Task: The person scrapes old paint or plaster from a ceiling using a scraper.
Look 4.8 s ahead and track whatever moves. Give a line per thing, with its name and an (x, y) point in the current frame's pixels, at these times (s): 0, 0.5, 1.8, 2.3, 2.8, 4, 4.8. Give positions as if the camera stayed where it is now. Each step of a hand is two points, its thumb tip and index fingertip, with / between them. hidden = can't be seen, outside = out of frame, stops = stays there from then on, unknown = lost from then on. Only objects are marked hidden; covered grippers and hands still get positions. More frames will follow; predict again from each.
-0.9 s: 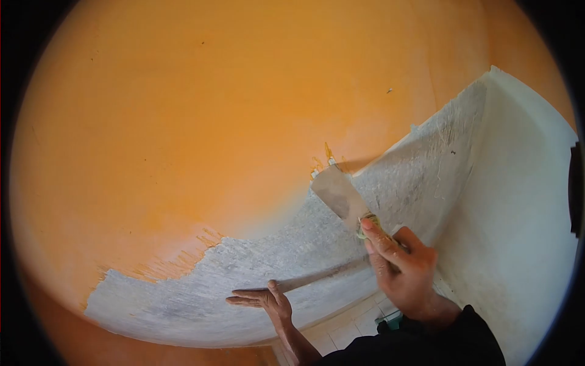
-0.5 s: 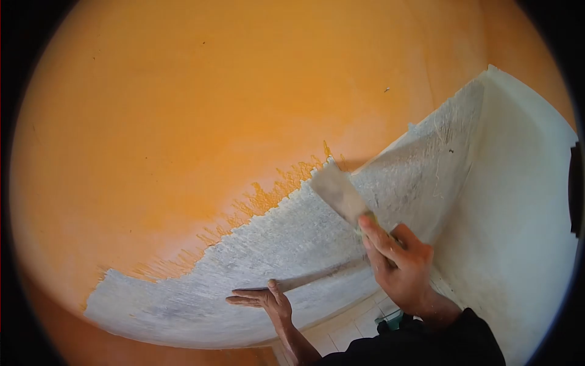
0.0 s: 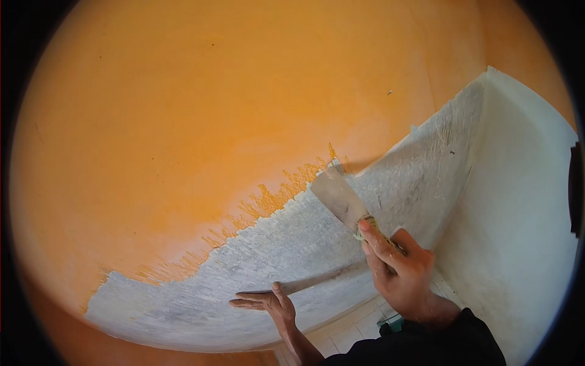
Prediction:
metal paint scraper: (350, 211) (352, 207) (382, 209) (381, 214) (381, 209) (377, 196) (378, 201)
right hand: (368, 253)/(367, 225) (370, 246)/(370, 217) (394, 236)/(394, 211) (394, 242)/(395, 218) (393, 236)/(393, 210) (395, 230)/(394, 203) (392, 230)/(391, 203)

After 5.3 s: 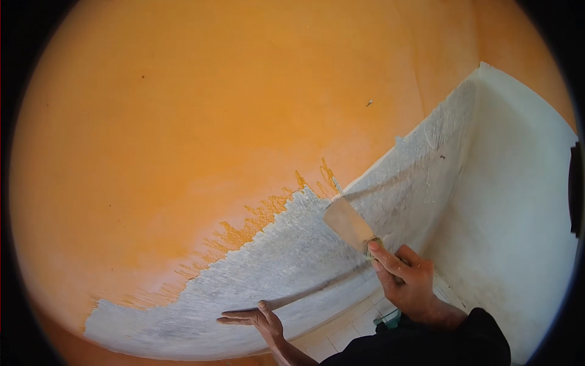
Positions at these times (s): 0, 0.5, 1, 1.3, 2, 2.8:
metal paint scraper: (360, 237) (362, 241) (361, 235) (356, 233) (351, 245) (358, 231)
right hand: (377, 265)/(374, 242) (377, 265)/(375, 243) (375, 267)/(373, 244) (373, 269)/(372, 247) (366, 270)/(363, 250) (375, 262)/(373, 239)

